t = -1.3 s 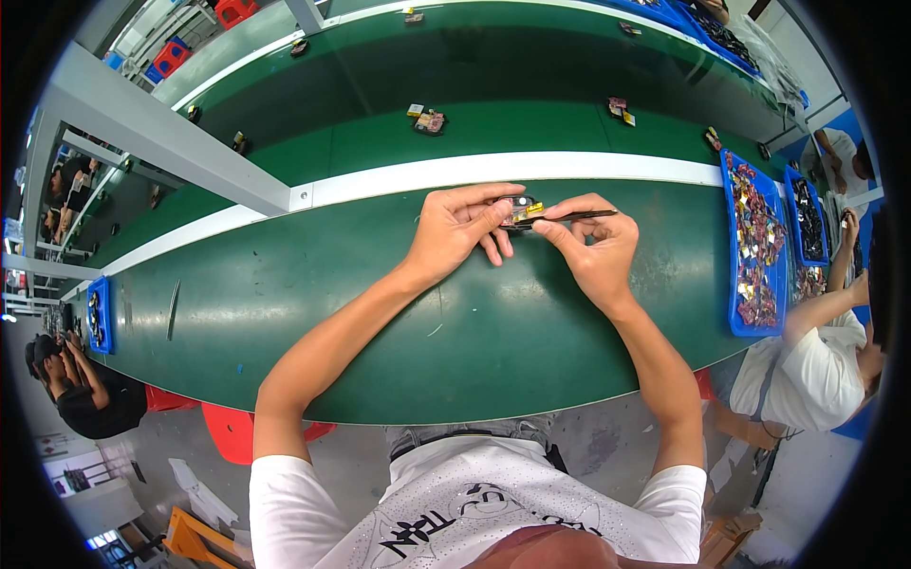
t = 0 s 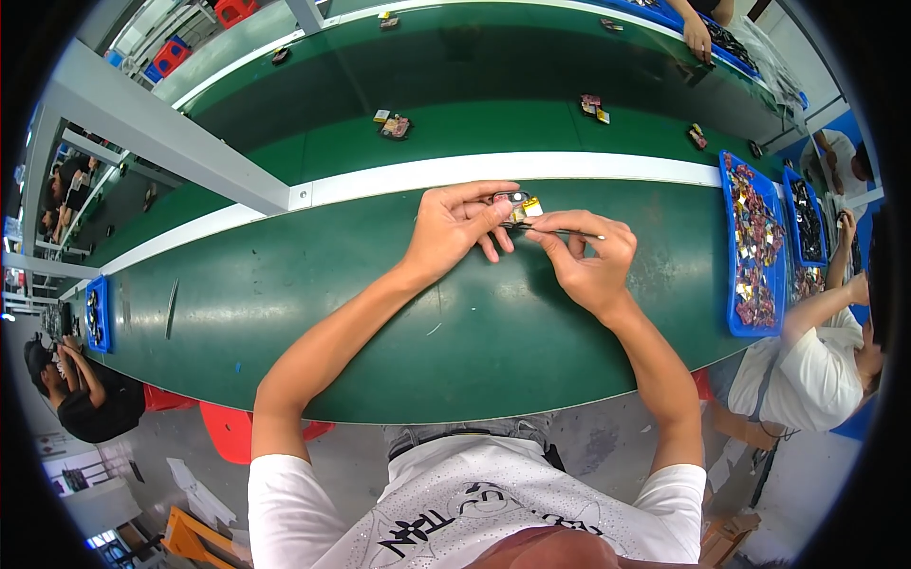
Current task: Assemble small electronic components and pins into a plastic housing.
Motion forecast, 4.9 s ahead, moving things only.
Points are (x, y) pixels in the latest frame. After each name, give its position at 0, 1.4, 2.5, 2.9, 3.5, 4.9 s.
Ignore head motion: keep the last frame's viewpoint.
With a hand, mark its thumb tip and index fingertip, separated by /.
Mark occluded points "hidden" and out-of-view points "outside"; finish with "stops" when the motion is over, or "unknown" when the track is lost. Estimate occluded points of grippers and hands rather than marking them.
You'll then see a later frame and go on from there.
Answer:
black tweezers: (561, 232) (558, 217) (583, 192) (568, 202) (574, 197) (578, 209)
black housing with circuit board and battery: (520, 211) (330, 118) stops
black housing with circuit board and battery: (394, 127) (359, 130) (520, 189) (523, 196) (528, 203) (533, 201)
left hand: (506, 204)/(517, 190) (341, 122)/(327, 138) (506, 179)/(505, 178) (514, 182)/(511, 179) (520, 194)/(521, 184) (520, 192)/(533, 185)
right hand: (536, 229)/(543, 222) (542, 213)/(549, 208) (556, 198)/(565, 191) (547, 208)/(557, 198) (549, 206)/(559, 195) (552, 212)/(559, 206)

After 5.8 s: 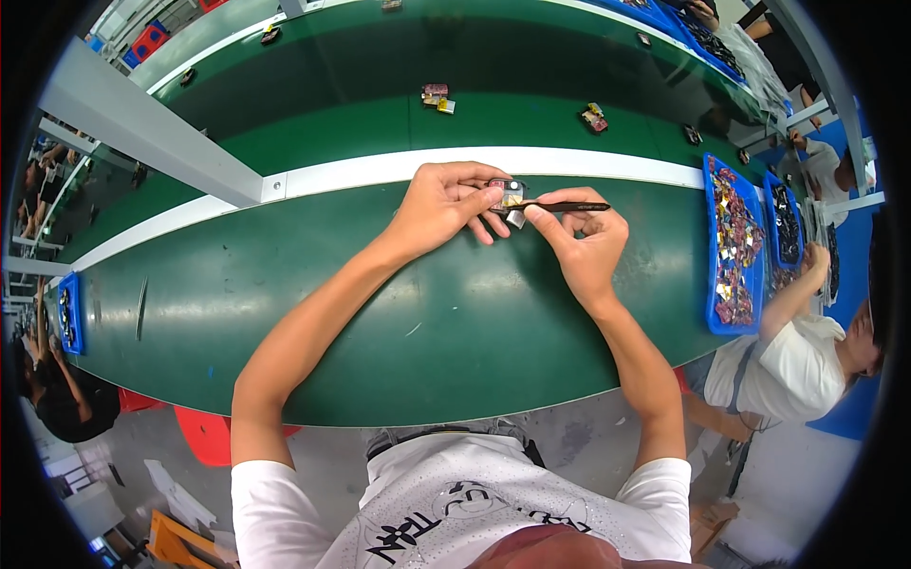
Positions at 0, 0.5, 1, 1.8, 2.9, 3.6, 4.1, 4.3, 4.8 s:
black tweezers: (558, 208) (553, 219) (556, 221) (539, 229) (550, 210) (552, 200) (563, 202) (556, 206) (543, 236)
black housing with circuit board and battery: (510, 196) (504, 193) (522, 199) (540, 203) (361, 79) (265, 113) stops
black housing with circuit board and battery: (436, 95) (436, 95) (436, 95) (436, 95) (436, 95) (468, 129) (521, 189) (513, 189) (501, 190)
left hand: (500, 191)/(509, 183) (499, 186)/(505, 177) (510, 190)/(517, 182) (502, 191)/(503, 183) (356, 89)/(360, 79) (392, 113)/(393, 118) (490, 175)/(486, 171) stops
right hand: (533, 209)/(541, 206) (530, 217)/(538, 209) (536, 218)/(543, 211) (531, 222)/(531, 221) (534, 203)/(541, 202) (532, 206)/(538, 200) (539, 205)/(548, 202) (535, 210)/(543, 205) (535, 223)/(534, 223)

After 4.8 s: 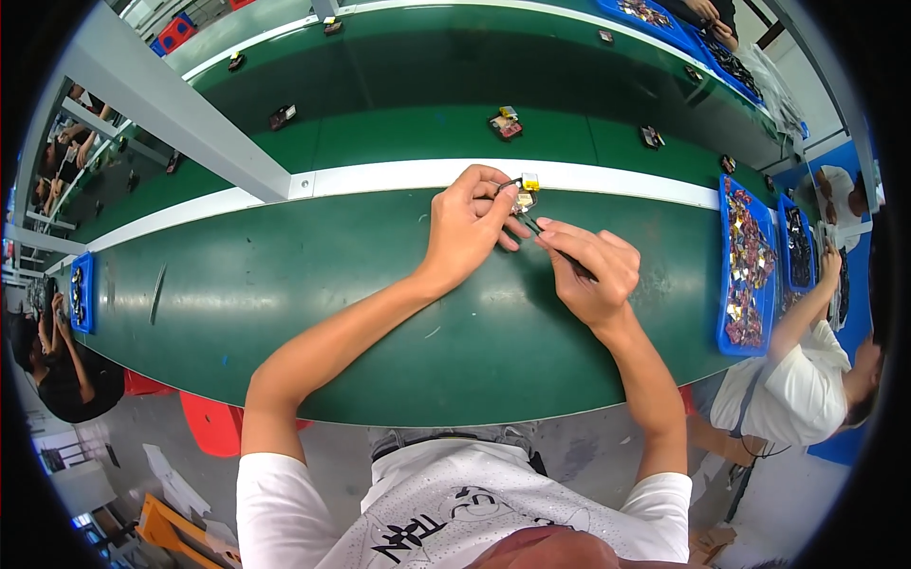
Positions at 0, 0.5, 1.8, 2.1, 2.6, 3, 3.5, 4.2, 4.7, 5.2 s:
black tweezers: (558, 248) (554, 248) (583, 211) (587, 218) (583, 215) (584, 213) (584, 223) (584, 226) (580, 226) (576, 229)
black housing with circuit board and battery: (520, 198) (522, 205) (515, 188) (515, 187) (525, 197) (532, 200) (528, 215) stops
left hand: (515, 190)/(511, 183) (521, 195)/(515, 191) (517, 190)/(511, 176) (519, 192)/(513, 176) (526, 203)/(523, 183) (528, 204)/(531, 187) (521, 193)/(533, 197) (523, 197)/(535, 200) (523, 199)/(534, 197) (518, 196)/(528, 194)
right hand: (551, 235)/(550, 234) (549, 235)/(548, 237) (564, 213)/(573, 205) (561, 219)/(569, 211) (560, 217)/(569, 209) (565, 216)/(574, 206) (559, 222)/(567, 218) (553, 226)/(562, 221) stops

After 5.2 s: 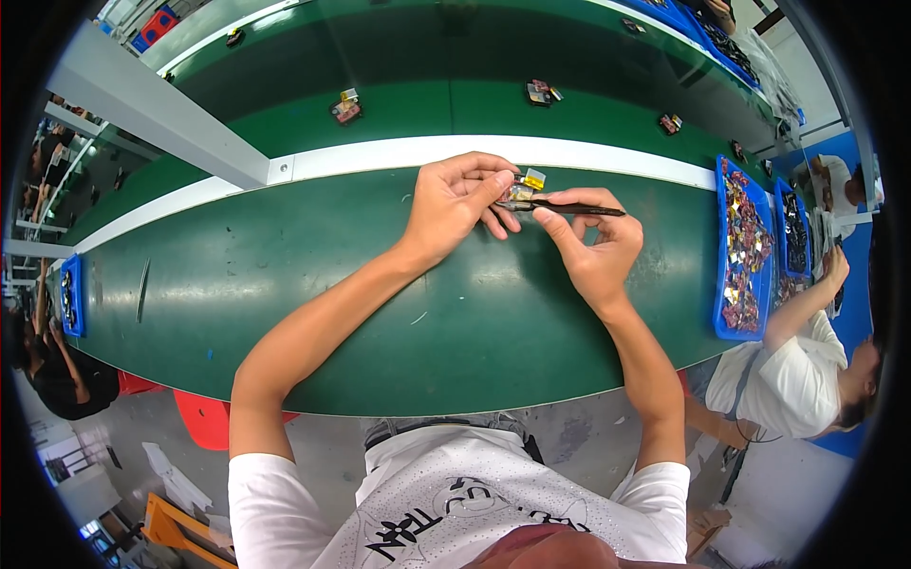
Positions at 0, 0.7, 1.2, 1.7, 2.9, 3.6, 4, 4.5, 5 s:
black tweezers: (569, 209) (554, 235) (546, 232) (586, 189) (580, 183) (571, 193) stops
black housing with circuit board and battery: (520, 193) (520, 196) (514, 201) (415, 78) (365, 88) stops
black housing with circuit board and battery: (346, 108) (346, 108) (346, 108) (346, 108) (510, 177) (529, 190) stops
left hand: (508, 175)/(518, 173) (514, 190)/(516, 178) (506, 194)/(505, 184) (415, 74)/(393, 71) (493, 153)/(492, 148) (513, 182)/(515, 172) stops
right hand: (543, 209)/(553, 203) (534, 222)/(535, 223) (529, 222)/(529, 223) (563, 185)/(573, 176) (556, 191)/(565, 180) (547, 199)/(558, 192) stops

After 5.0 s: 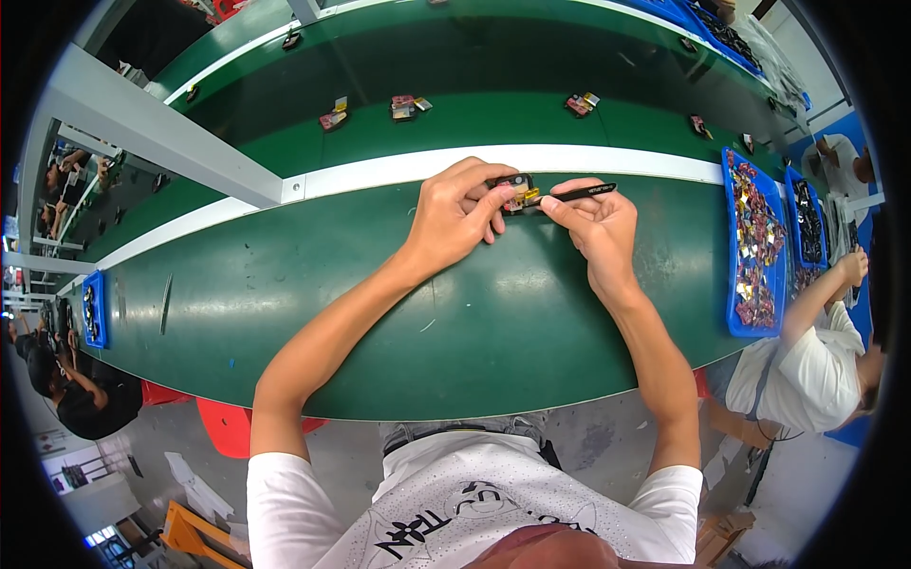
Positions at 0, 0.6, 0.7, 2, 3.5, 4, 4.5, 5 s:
black tweezers: (569, 195) (573, 211) (572, 211) (565, 220) (575, 188) (569, 189) (587, 199) (584, 205)
black housing with circuit board and battery: (517, 193) (519, 202) (519, 202) (521, 198) (312, 82) (257, 137) stops
black housing with circuit board and battery: (404, 107) (404, 107) (404, 107) (404, 107) (404, 107) (353, 107) (518, 201) (525, 201)
left hand: (511, 189)/(518, 178) (510, 183)/(522, 185) (509, 183)/(522, 185) (515, 189)/(525, 181) (326, 113)/(331, 111) (339, 107)/(339, 99) (507, 193)/(507, 185) (513, 196)/(514, 186)
right hand: (549, 202)/(555, 191) (541, 212)/(550, 206) (541, 212)/(549, 206) (540, 217)/(547, 210) (556, 188)/(563, 175) (552, 193)/(558, 181) (558, 206)/(568, 195) (558, 210)/(568, 201)

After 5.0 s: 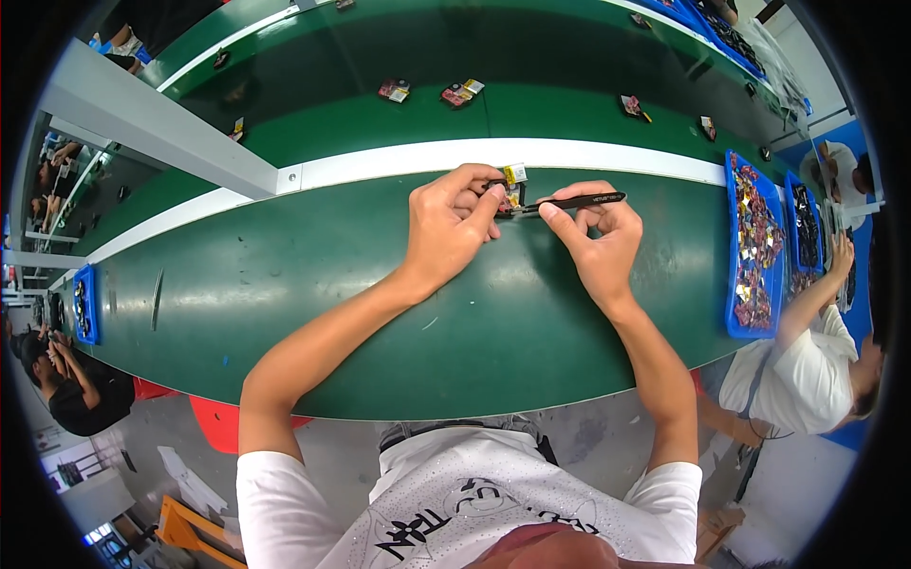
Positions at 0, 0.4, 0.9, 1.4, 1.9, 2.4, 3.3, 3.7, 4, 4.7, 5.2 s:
black tweezers: (575, 202) (576, 199) (580, 198) (589, 207) (601, 208) (595, 214) (590, 226) (593, 214) (591, 220) (575, 239) (603, 198)
black housing with circuit board and battery: (510, 198) (522, 196) (528, 201) (532, 195) (538, 197) (548, 196) (554, 196) (557, 196) (559, 199) (558, 202) (509, 105)
left hand: (500, 191)/(501, 181) (511, 194)/(514, 182) (516, 195)/(519, 184) (517, 191)/(527, 178) (519, 187)/(531, 176) (522, 184)/(537, 176) (530, 188)/(538, 175) (532, 186)/(540, 176) (533, 190)/(541, 178) (539, 201)/(539, 185) (447, 78)/(426, 73)
right hand: (548, 207)/(558, 197) (552, 205)/(561, 196) (557, 207)/(564, 197) (557, 209)/(567, 203) (569, 207)/(579, 203) (564, 211)/(571, 207) (564, 219)/(573, 213) (568, 215)/(575, 206) (565, 219)/(574, 212) (564, 228)/(565, 231) (585, 194)/(594, 186)

